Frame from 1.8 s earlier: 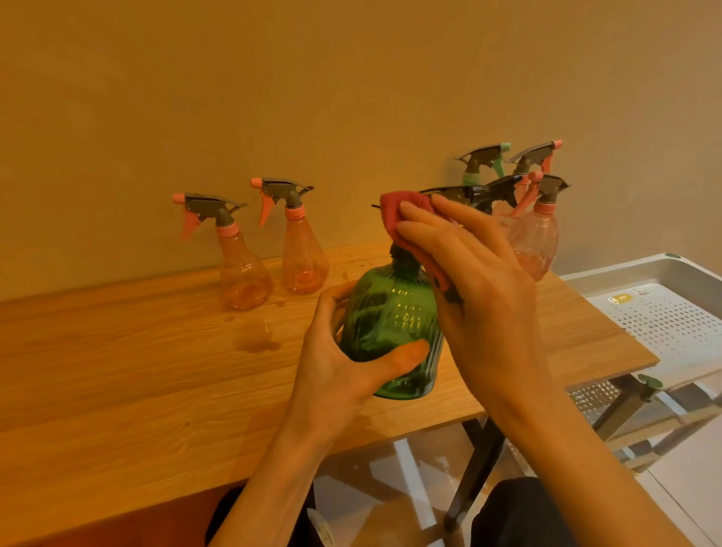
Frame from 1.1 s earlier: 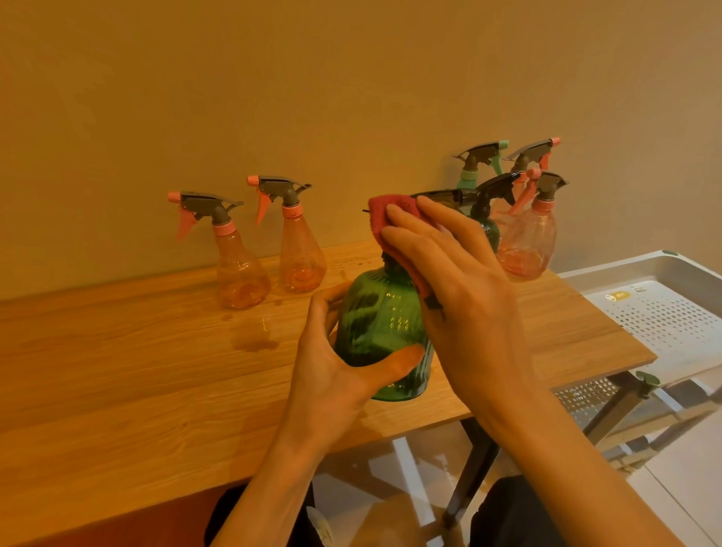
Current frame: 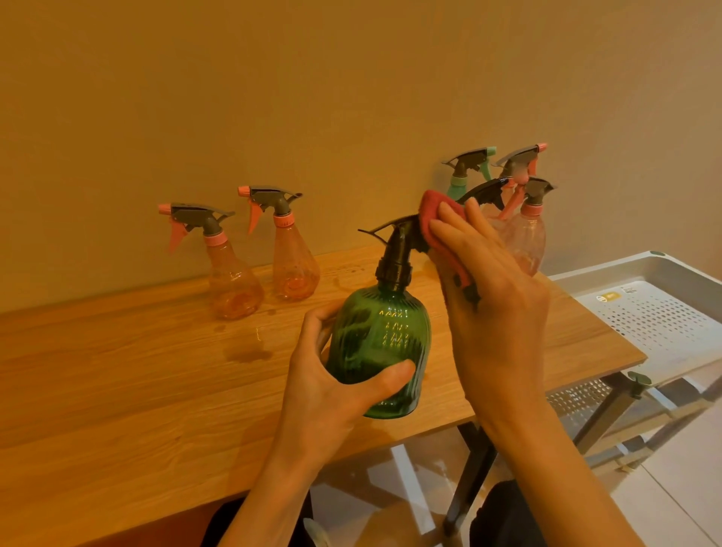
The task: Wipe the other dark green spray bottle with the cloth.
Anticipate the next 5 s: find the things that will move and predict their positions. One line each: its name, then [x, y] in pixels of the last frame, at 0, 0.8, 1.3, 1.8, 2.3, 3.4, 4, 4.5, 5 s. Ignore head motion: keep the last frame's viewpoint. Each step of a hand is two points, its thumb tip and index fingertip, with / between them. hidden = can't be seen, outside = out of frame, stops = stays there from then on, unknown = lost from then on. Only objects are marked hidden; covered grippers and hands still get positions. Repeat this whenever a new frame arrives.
dark green ribbed spray bottle with black trigger: [382, 333] [378, 326] [369, 318] [365, 316] [363, 323] [377, 336] [379, 329] [373, 322] [388, 312]
red cloth with black trim: [438, 220] [428, 232] [422, 237] [426, 254] [426, 264] [425, 219] [477, 268] [471, 284] [454, 288]
left hand: [416, 380]/[365, 302] [408, 372]/[362, 301] [394, 359]/[353, 293] [392, 359]/[350, 292] [389, 365]/[348, 299] [407, 387]/[362, 315] [398, 383]/[368, 308] [402, 375]/[370, 307] [385, 342]/[361, 301]
right hand: [435, 266]/[437, 222] [426, 282]/[426, 236] [425, 292]/[421, 242] [429, 310]/[425, 260] [432, 317]/[428, 266] [437, 268]/[430, 222] [467, 245]/[473, 207] [469, 261]/[471, 225] [443, 271]/[443, 245]

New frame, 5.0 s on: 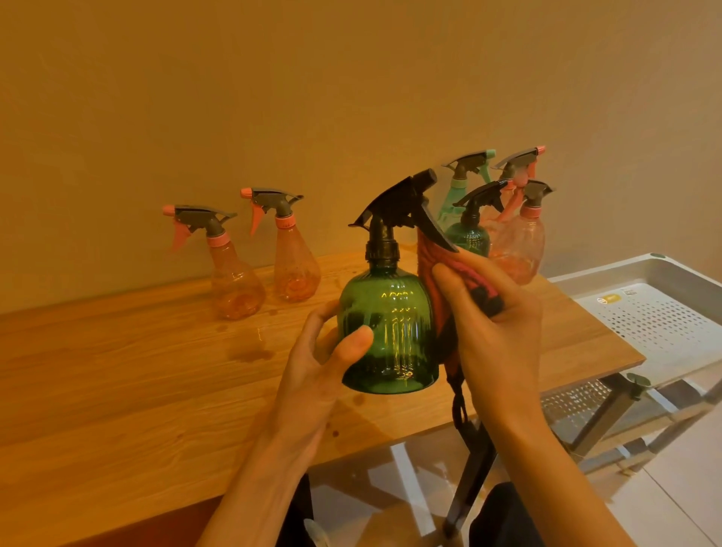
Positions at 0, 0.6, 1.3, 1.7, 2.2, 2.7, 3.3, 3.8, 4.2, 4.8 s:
dark green ribbed spray bottle with black trigger: [386, 311] [374, 314] [377, 312] [377, 317] [380, 314] [371, 326] [374, 330] [375, 327] [380, 331] [383, 333]
red cloth with black trim: [450, 288] [433, 297] [401, 266] [398, 269] [404, 261] [388, 254] [397, 259] [404, 227] [409, 230] [414, 242]
left hand: [382, 340]/[360, 301] [410, 357]/[377, 299] [386, 341]/[370, 289] [378, 345]/[369, 300] [367, 336]/[378, 318] [381, 361]/[383, 323] [384, 344]/[385, 321] [391, 352]/[384, 319] [396, 363]/[386, 323] [403, 368]/[396, 322]
right hand: [439, 271]/[439, 246] [418, 283]/[413, 248] [398, 268]/[381, 243] [402, 279]/[385, 254] [406, 282]/[393, 249] [399, 276]/[383, 248] [405, 281]/[391, 247] [411, 264]/[401, 226] [415, 273]/[406, 232] [401, 259]/[402, 224]

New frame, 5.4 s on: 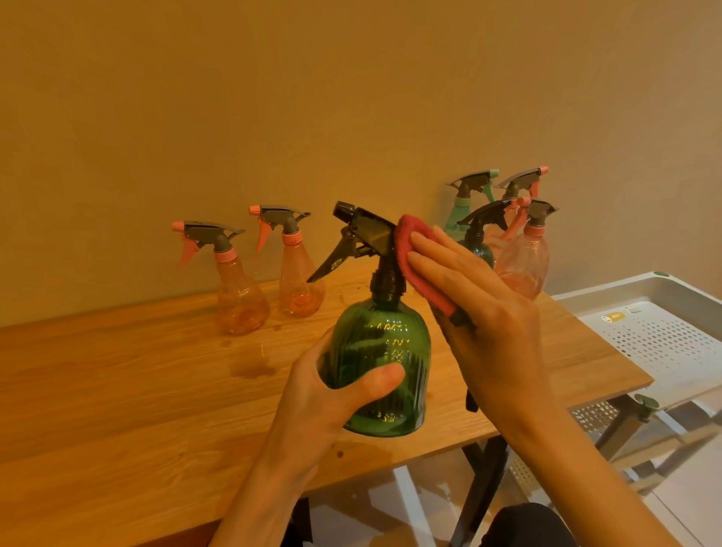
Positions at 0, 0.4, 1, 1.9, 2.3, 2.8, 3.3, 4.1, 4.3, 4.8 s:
dark green ribbed spray bottle with black trigger: [381, 346] [390, 354] [389, 353] [386, 360] [381, 357] [374, 352] [375, 362] [380, 369] [377, 362] [354, 330]
red cloth with black trim: [419, 265] [414, 262] [398, 253] [402, 275] [459, 273] [438, 289] [438, 293] [423, 291] [459, 294] [428, 355]
left hand: [400, 385]/[390, 333] [411, 395]/[395, 336] [413, 393]/[397, 334] [406, 401]/[394, 346] [406, 410]/[375, 322] [407, 406]/[366, 312] [408, 413]/[371, 331] [417, 420]/[374, 326] [414, 416]/[370, 321] [372, 350]/[369, 324]
right hand: [418, 291]/[414, 247] [414, 289]/[408, 245] [401, 277]/[393, 237] [419, 306]/[398, 264] [448, 290]/[449, 244] [430, 306]/[422, 265] [437, 298]/[419, 255] [422, 302]/[408, 251] [448, 303]/[446, 255] [423, 371]/[416, 323]

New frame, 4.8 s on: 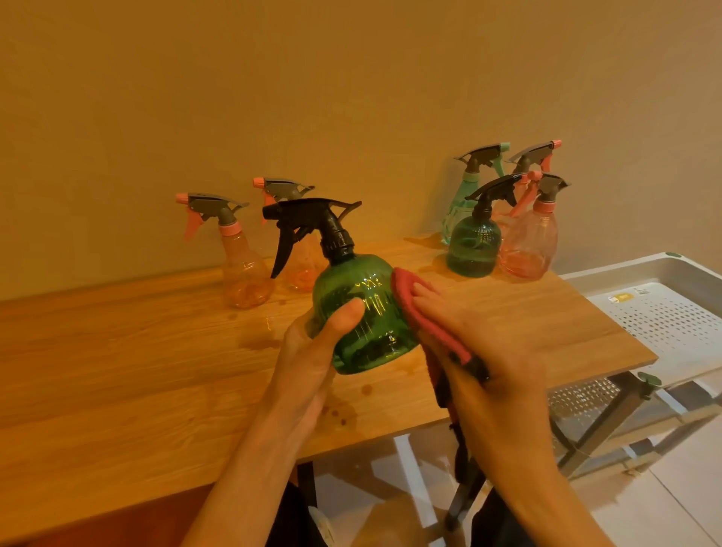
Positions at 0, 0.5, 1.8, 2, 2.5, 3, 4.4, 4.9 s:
dark green ribbed spray bottle with black trigger: [358, 299] [349, 290] [355, 269] [353, 274] [349, 276] [353, 270] [346, 278] [341, 265]
red cloth with black trim: [431, 324] [388, 333] [404, 313] [404, 331] [415, 321] [398, 315] [396, 321] [403, 332]
left hand: [375, 316]/[373, 295] [352, 288]/[344, 272] [377, 295]/[371, 284] [368, 303]/[356, 274] [351, 302]/[346, 272] [374, 306]/[364, 271] [374, 313]/[360, 274] [354, 303]/[346, 264]
right hand: [426, 340]/[420, 293] [385, 354]/[376, 311] [388, 331]/[397, 284] [399, 349]/[398, 307] [404, 336]/[409, 289] [391, 336]/[391, 292] [390, 344]/[386, 300] [397, 348]/[392, 308]

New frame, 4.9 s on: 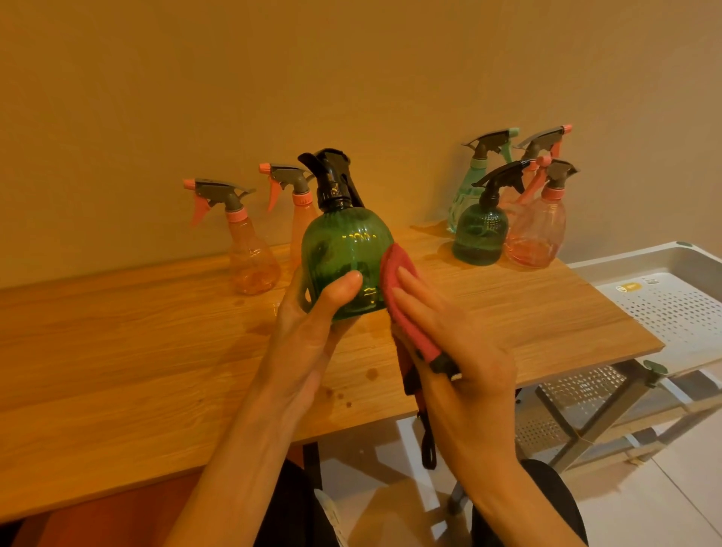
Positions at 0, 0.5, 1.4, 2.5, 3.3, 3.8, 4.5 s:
dark green ribbed spray bottle with black trigger: [347, 248] [354, 249] [354, 248] [368, 242] [364, 244] stops
red cloth with black trim: [408, 314] [418, 297] [428, 335] [381, 309] [400, 314] [390, 289] [372, 338]
left hand: [360, 285]/[352, 248] [380, 288]/[366, 251] [370, 269]/[353, 238] [352, 232]/[387, 232] [353, 230]/[378, 227] [352, 234]/[382, 229] [348, 236]/[375, 231]
right hand: [402, 330]/[397, 290] [409, 311]/[410, 264] [434, 297]/[420, 274] [384, 329]/[378, 292] [397, 333]/[399, 294] [390, 304]/[393, 266] [368, 360]/[368, 317]

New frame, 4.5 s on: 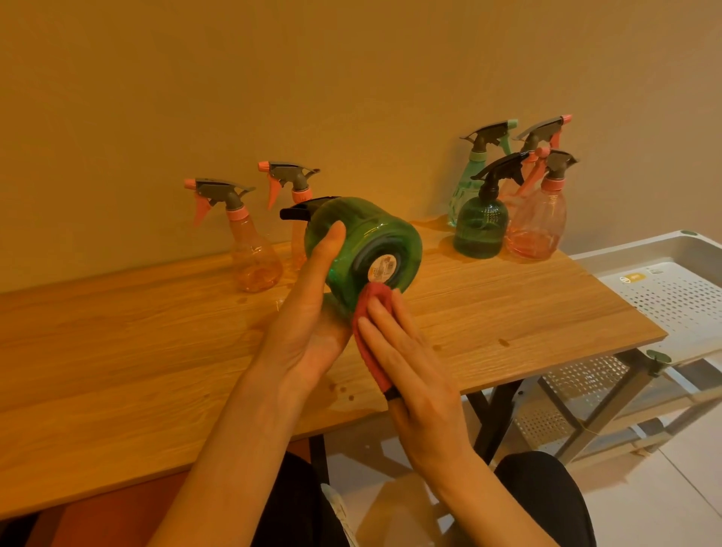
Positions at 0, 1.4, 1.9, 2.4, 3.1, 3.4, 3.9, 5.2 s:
dark green ribbed spray bottle with black trigger: [360, 242] [366, 239] hidden hidden [569, 230] [572, 236] [572, 238] [513, 241]
red cloth with black trim: [372, 332] [409, 343] hidden hidden [608, 295] [607, 294] [612, 298] [394, 269]
left hand: [345, 230]/[372, 225] [381, 244]/[349, 214] unknown
right hand: [368, 354]/[367, 311] [416, 301]/[403, 296] unknown

